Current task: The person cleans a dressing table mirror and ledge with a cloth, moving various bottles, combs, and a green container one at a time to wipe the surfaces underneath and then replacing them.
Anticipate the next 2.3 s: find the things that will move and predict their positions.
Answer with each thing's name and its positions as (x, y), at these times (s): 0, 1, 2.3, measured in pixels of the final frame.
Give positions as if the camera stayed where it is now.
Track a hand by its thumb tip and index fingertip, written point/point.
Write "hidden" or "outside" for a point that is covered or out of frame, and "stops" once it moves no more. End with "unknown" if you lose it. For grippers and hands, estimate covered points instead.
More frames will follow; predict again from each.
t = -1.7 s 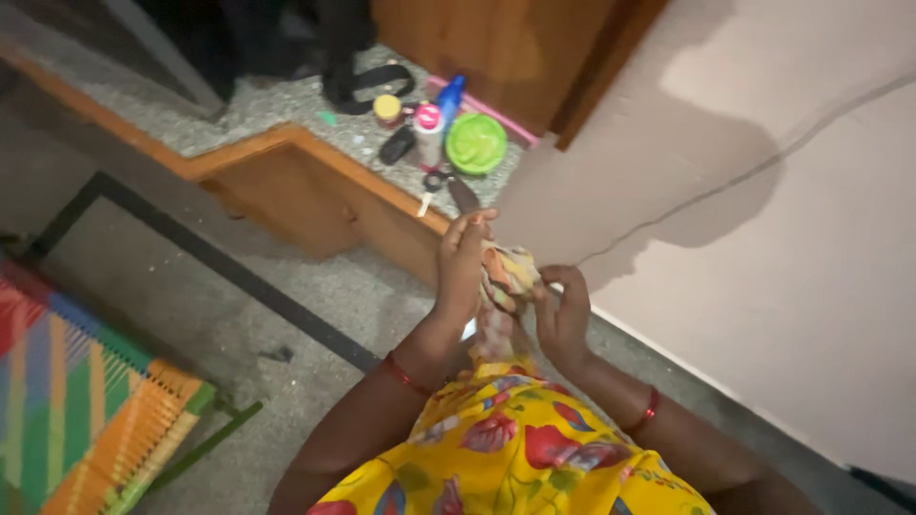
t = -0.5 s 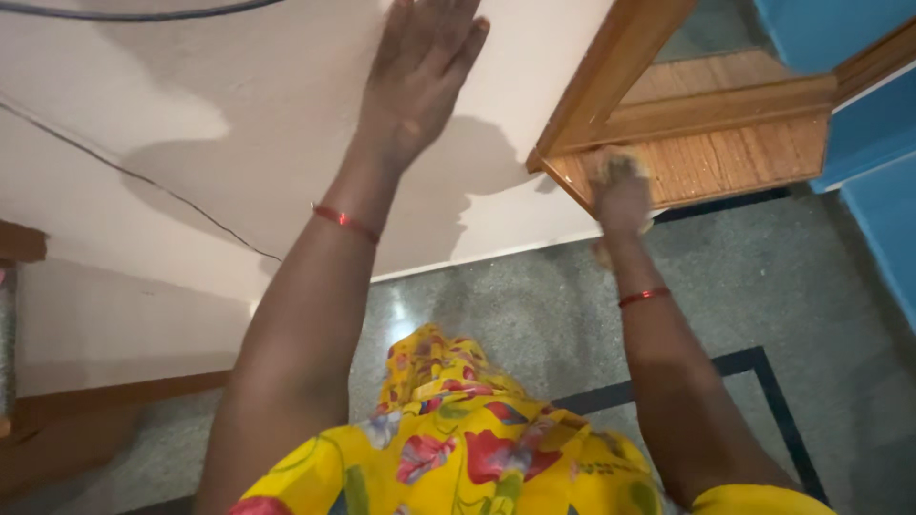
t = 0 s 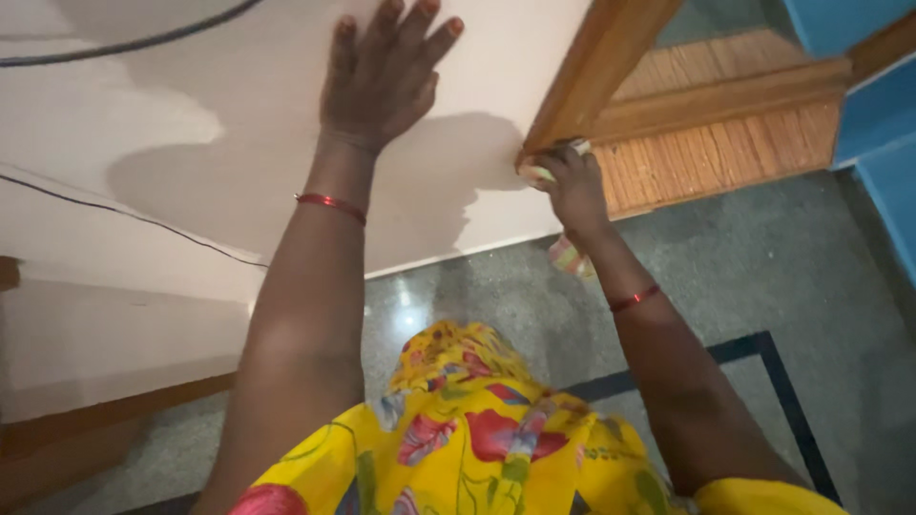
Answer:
striped yellow and pink cloth: (551, 172) (641, 190) (695, 171)
left hand: (410, 61)/(442, 27) (393, 80)/(427, 35) (380, 87)/(412, 46)
right hand: (543, 182)/(537, 160) (620, 215)/(623, 198) (643, 188)/(659, 157)

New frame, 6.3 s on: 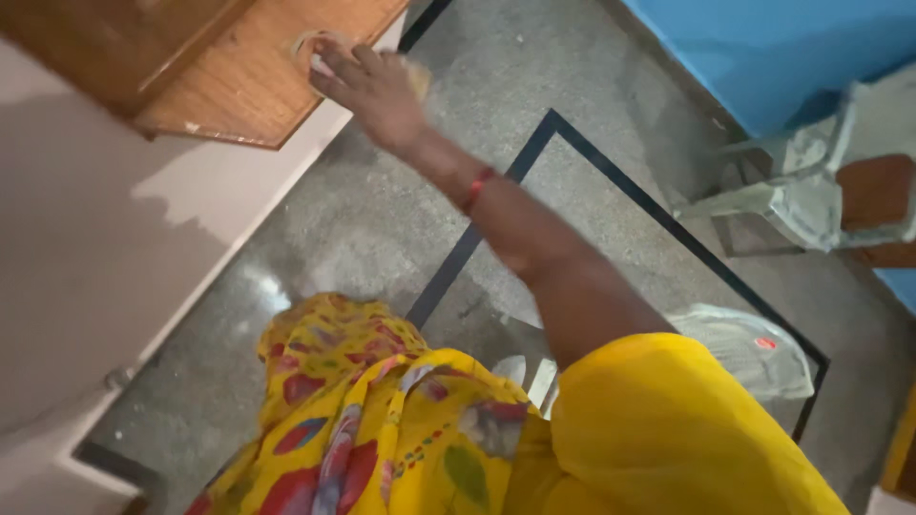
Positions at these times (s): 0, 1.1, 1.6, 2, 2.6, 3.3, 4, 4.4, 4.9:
striped yellow and pink cloth: (326, 57) (389, 95) (380, 104) (374, 98) (360, 108) (353, 46) (477, 22) (418, 29) (501, 27)
right hand: (366, 91)/(320, 73) (401, 106)/(353, 78) (393, 116)/(341, 89) (383, 105)/(330, 85) (322, 93)/(320, 88) (366, 74)/(359, 49) (447, 1)/outside outside outside

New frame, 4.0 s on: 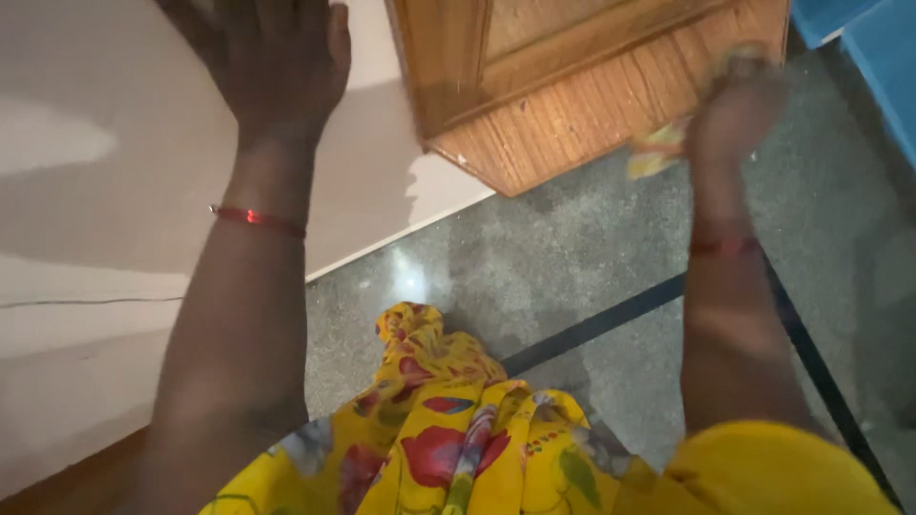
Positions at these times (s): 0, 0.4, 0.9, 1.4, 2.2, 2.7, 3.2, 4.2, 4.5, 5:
striped yellow and pink cloth: (694, 114) (639, 103) (707, 124) (642, 143) (210, 317) (173, 354) (158, 277) (308, 393) (336, 319) (356, 334)
white and pink powder bottle: hidden hidden hidden hidden outside outside (81, 416) (163, 361) (215, 252) (245, 287)
left hand: (324, 3)/outside (285, 37)/outside (291, 40)/outside (344, 117)/(360, 66) outside outside (133, 390)/outside (153, 389)/(119, 335) (241, 407)/(211, 370) outside
right hand: (674, 87)/(678, 78) (644, 70)/(643, 49) (718, 99)/(770, 71) (600, 145)/(600, 143) (241, 314)/(184, 313) (231, 347)/(151, 346) (212, 310)/(135, 266) (245, 418)/(192, 370) (245, 317)/(232, 257) (280, 343)/(252, 277)

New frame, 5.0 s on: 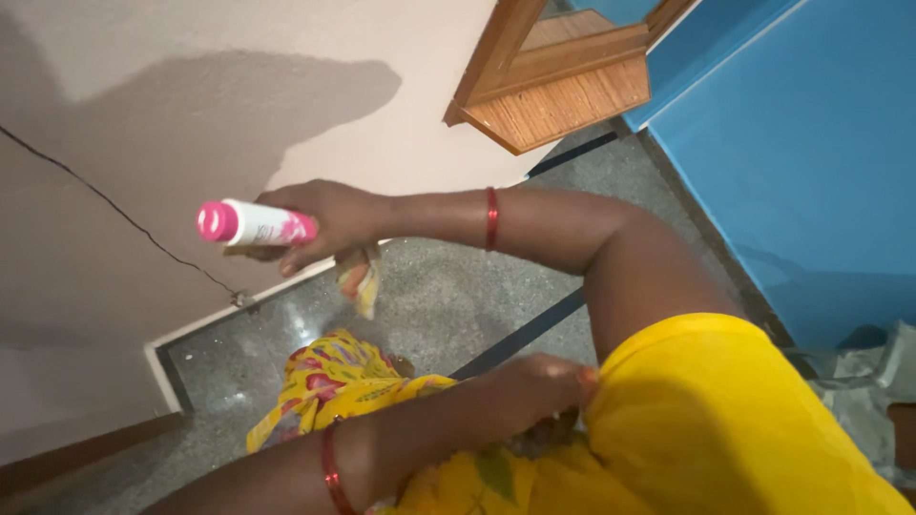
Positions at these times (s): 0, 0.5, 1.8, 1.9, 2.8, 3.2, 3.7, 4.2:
striped yellow and pink cloth: (355, 275) (350, 269) (328, 283) (342, 291) (303, 233) (336, 228) (415, 280) (428, 278)
white and pink powder bottle: (258, 225) (257, 230) (259, 214) (278, 230) (284, 242) (287, 247) (315, 253) (344, 237)
left hand: (588, 374)/(585, 411) (575, 274)/(581, 304) (286, 222)/(244, 178) (258, 216)/(217, 184) (243, 172)/(238, 186) (264, 185)/(259, 196) (296, 195)/(302, 199) (349, 206)/(341, 199)
right hand: (288, 278)/(257, 224) (289, 277)/(251, 228) (257, 246)/(240, 200) (289, 276)/(286, 229) (324, 285)/(298, 256) (362, 256)/(345, 225) (410, 294)/(380, 274) (411, 292)/(402, 265)

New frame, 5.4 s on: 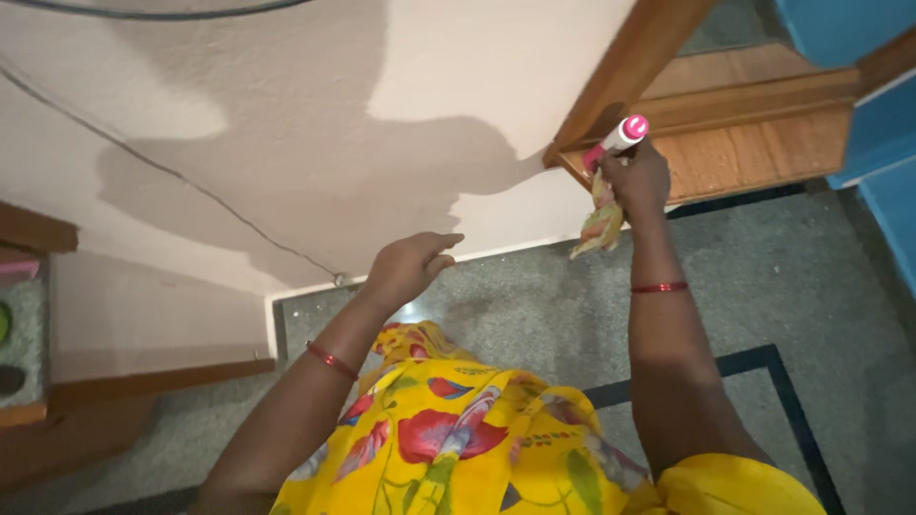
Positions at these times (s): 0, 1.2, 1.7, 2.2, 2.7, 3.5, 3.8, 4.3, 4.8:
striped yellow and pink cloth: (600, 217) (486, 206) (453, 224) (370, 269) (394, 244) (439, 269) (482, 267) (511, 289) (579, 297)
white and pink powder bottle: (615, 142) hidden hidden (587, 130) stops
round green container: (3, 320) (30, 290) (54, 290) (236, 299) (296, 280) (354, 266) (380, 241) (498, 235) (613, 209)
left hand: (452, 263)/(460, 239) (153, 264)/(55, 248) (250, 256)/(113, 212) (306, 262)/(331, 218) (353, 220)/(387, 194) (400, 231)/(420, 206) (369, 216)/(412, 194) (455, 210)/(476, 203) (495, 225)/(499, 215)
right hand: (600, 159)/(619, 144) (503, 202)/(521, 150) (469, 235)/(474, 170) (387, 273)/(377, 221) (385, 237)/(377, 202) (440, 206)/(433, 188) (488, 238)/(481, 194) (481, 286)/(543, 216) (573, 242)/(624, 207)

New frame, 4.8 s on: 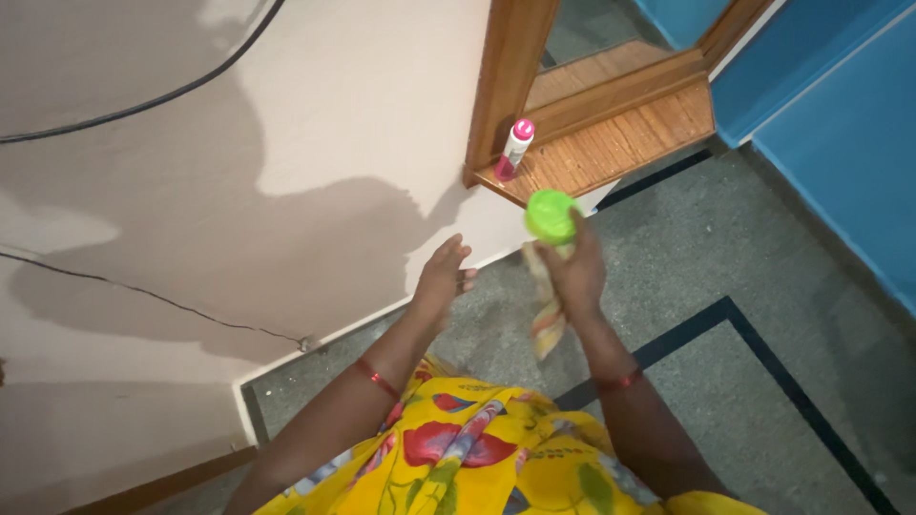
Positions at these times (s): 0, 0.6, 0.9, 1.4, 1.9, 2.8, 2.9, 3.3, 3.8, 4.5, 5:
striped yellow and pink cloth: (547, 300) (600, 252) (614, 217) (438, 227) (383, 254) (360, 251) (385, 248) (423, 294) (410, 295) (498, 324) (482, 269)
round green container: (552, 216) (581, 153) stops
blue oil bottle: outside outside outside outside outside (269, 297) (293, 294) (282, 282) (305, 261) (438, 257) (435, 240)
left hand: (456, 248)/(459, 238) (388, 280)/(397, 272) (265, 296)/(275, 286) outside outside (352, 295)/(331, 245) (361, 286)/(342, 237) (353, 278)/(287, 208) (362, 250)/(308, 198) (425, 223)/(431, 210) (437, 215)/(422, 215)
right hand: (531, 250)/(570, 210) (604, 189)/(619, 160) (601, 218)/(651, 191) (451, 235)/(456, 201) (395, 253)/(393, 214) (359, 231)/(316, 189) (384, 212)/(353, 184) (418, 279)/(415, 244) (395, 305)/(394, 273) (488, 241)/(470, 243) (466, 290)/(449, 271)

